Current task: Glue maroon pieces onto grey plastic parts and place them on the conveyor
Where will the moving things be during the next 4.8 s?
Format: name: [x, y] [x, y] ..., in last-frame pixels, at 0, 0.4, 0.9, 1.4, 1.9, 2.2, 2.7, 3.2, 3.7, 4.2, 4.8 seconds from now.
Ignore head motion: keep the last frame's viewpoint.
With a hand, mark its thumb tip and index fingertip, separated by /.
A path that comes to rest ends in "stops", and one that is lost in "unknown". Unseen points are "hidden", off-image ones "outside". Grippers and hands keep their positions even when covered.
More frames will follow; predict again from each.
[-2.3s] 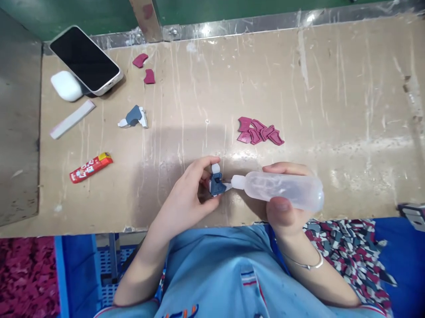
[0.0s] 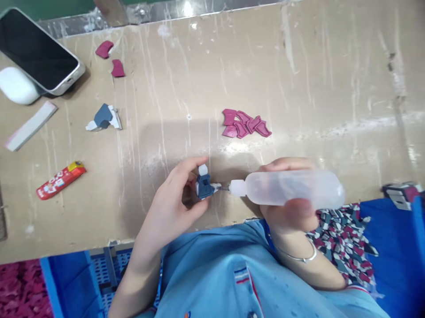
clear plastic glue bottle: [290, 189] [379, 122] [368, 128] stops
grey and white plastic part: [205, 184] [201, 184] [204, 183] [204, 177] [201, 177] [199, 180] [203, 182] [202, 186] [213, 191] [224, 187] [225, 183]
maroon plastic piece: hidden hidden [269, 131] [209, 185] [204, 181] [199, 188] [198, 186] [197, 189] [209, 203] [220, 199] [223, 193]
left hand: [201, 196]/[207, 162] [201, 190]/[198, 159] [203, 190]/[205, 159] [203, 191]/[206, 155] [200, 192]/[205, 156] [211, 200]/[200, 152] [208, 190]/[196, 151] [212, 196]/[199, 152] [220, 206]/[191, 169] [227, 200]/[190, 182] [236, 195]/[192, 198]
right hand: [301, 194]/[266, 170] [362, 125]/[358, 114] [262, 135]/[251, 121] [219, 199]/[201, 198] [207, 193]/[197, 199] [211, 200]/[191, 202] [209, 199]/[224, 181] [208, 204]/[219, 185] [216, 199]/[212, 183] [230, 193]/[220, 181] [231, 188]/[218, 177]

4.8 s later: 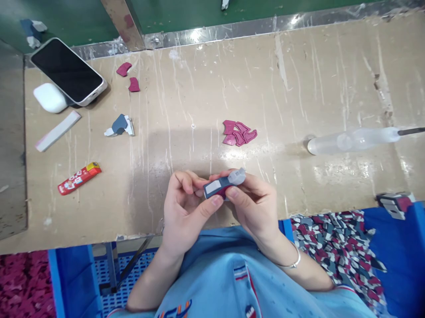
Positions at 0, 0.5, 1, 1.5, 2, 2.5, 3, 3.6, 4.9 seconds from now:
clear plastic glue bottle: [352, 140] [352, 140] [352, 140] [352, 140] [352, 140] [345, 139] [259, 189] [258, 189] hidden
grey and white plastic part: [222, 185] [226, 185] [219, 183] [281, 178] [337, 183] stops
maroon plastic piece: [220, 193] [227, 190] [218, 188] [283, 185] [340, 185] stops
grey and white plastic part: [225, 4] [225, 4] [225, 4] [225, 4] outside [196, 120] [194, 179] [190, 179] [190, 180]
left hand: [230, 193]/[193, 197] [236, 193]/[202, 192] [237, 191]/[194, 193] [207, 106]/[208, 83] outside [187, 142]/[163, 137] [204, 184]/[202, 153] [206, 186]/[205, 155] [207, 187]/[206, 156]
right hand: [227, 188]/[217, 179] [250, 167]/[203, 173] [235, 178]/[197, 170] [281, 177]/[270, 161] [387, 194]/[368, 185] [374, 131]/[323, 126] [242, 201]/[243, 175] [235, 203]/[238, 178] unknown

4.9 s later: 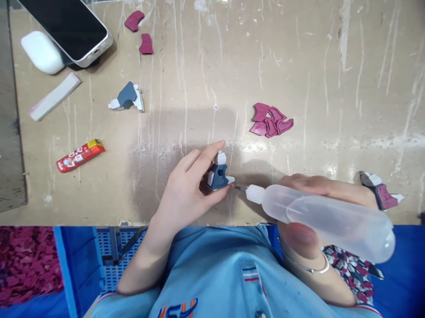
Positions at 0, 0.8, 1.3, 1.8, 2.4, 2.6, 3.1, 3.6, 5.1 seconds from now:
clear plastic glue bottle: hidden hidden [374, 130] [409, 126] stops
grey and white plastic part: [219, 174] [219, 174] [232, 172] [231, 176] [220, 177] [217, 176] [217, 175] hidden hidden
maroon plastic piece: hidden hidden hidden [281, 126] [223, 178] [218, 178] [218, 179] [222, 183] [226, 173]
left hand: [223, 180]/[227, 144] [223, 181]/[226, 144] [219, 180]/[221, 144] [219, 178]/[219, 144] [215, 181]/[223, 145] [212, 183]/[222, 147] [210, 183]/[221, 147] [227, 188]/[221, 142] [236, 177]/[228, 133]

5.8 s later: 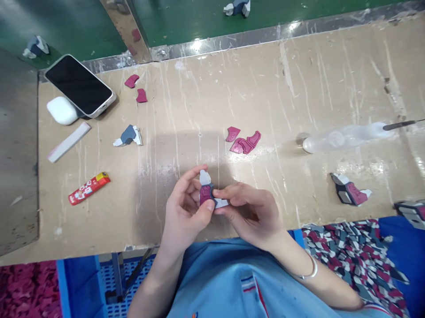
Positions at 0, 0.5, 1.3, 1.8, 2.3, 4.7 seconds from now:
grey and white plastic part: [209, 192] [225, 195] [231, 201] [232, 207] [229, 205] hidden
maroon plastic piece: [206, 195] [220, 204] [227, 210] [228, 213] [228, 214] hidden
left hand: [221, 197]/[209, 168] [223, 203]/[219, 185] [238, 207]/[224, 197] [248, 239]/[216, 216] [246, 218]/[215, 218] [196, 125]/[184, 122]
right hand: [215, 207]/[225, 209] [221, 211]/[222, 181] [234, 209]/[218, 195] [235, 198]/[233, 217] [243, 204]/[212, 212] [407, 171]/[320, 169]

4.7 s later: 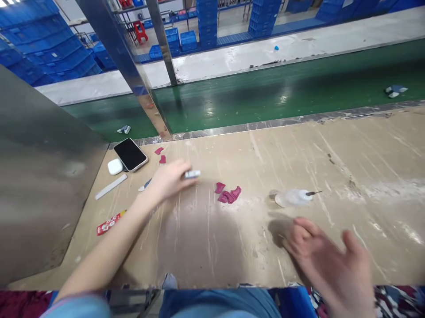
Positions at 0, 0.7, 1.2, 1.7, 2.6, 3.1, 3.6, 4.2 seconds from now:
clear plastic glue bottle: [291, 198] [259, 234] [238, 244] [229, 253] [234, 253] [230, 246] [250, 231] [288, 200]
grey and white plastic part: [190, 175] [194, 237] [197, 236] stops
left hand: [196, 180]/[188, 178] [209, 246]/[203, 216] [211, 246]/[204, 215] [206, 247]/[206, 216] [207, 246]/[204, 216] [209, 247]/[205, 216] [208, 244]/[204, 216] [206, 244]/[203, 219]
right hand: [331, 229]/[285, 222] [255, 235]/[244, 219] [226, 250]/[231, 229] [217, 264]/[222, 237] [230, 266]/[232, 237] [223, 257]/[228, 228] [259, 238]/[242, 223] [232, 204]/[230, 193]

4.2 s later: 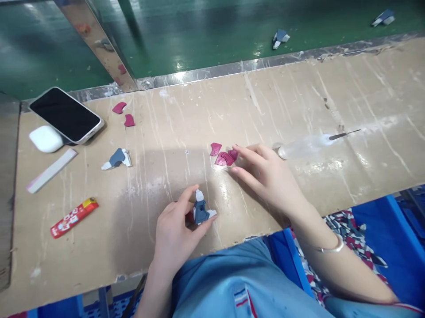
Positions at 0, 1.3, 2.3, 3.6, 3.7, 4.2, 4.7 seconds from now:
grey and white plastic part: [202, 209] [207, 203] [208, 205] [223, 205] [224, 205] [217, 203] [212, 205]
maroon plastic piece: [233, 155] [211, 205] [204, 210] [223, 218] [222, 216] [218, 210] [210, 211]
left hand: [206, 213]/[199, 189] [202, 209]/[199, 185] [206, 218]/[192, 191] [227, 230]/[209, 210] [218, 219]/[210, 217] [218, 210]/[204, 216] [219, 201]/[219, 214]
right hand: [233, 166]/[227, 154] [211, 216]/[194, 215] [206, 222]/[207, 206] [223, 213]/[216, 200] [221, 214]/[212, 203] [232, 213]/[203, 188] [235, 213]/[206, 187]

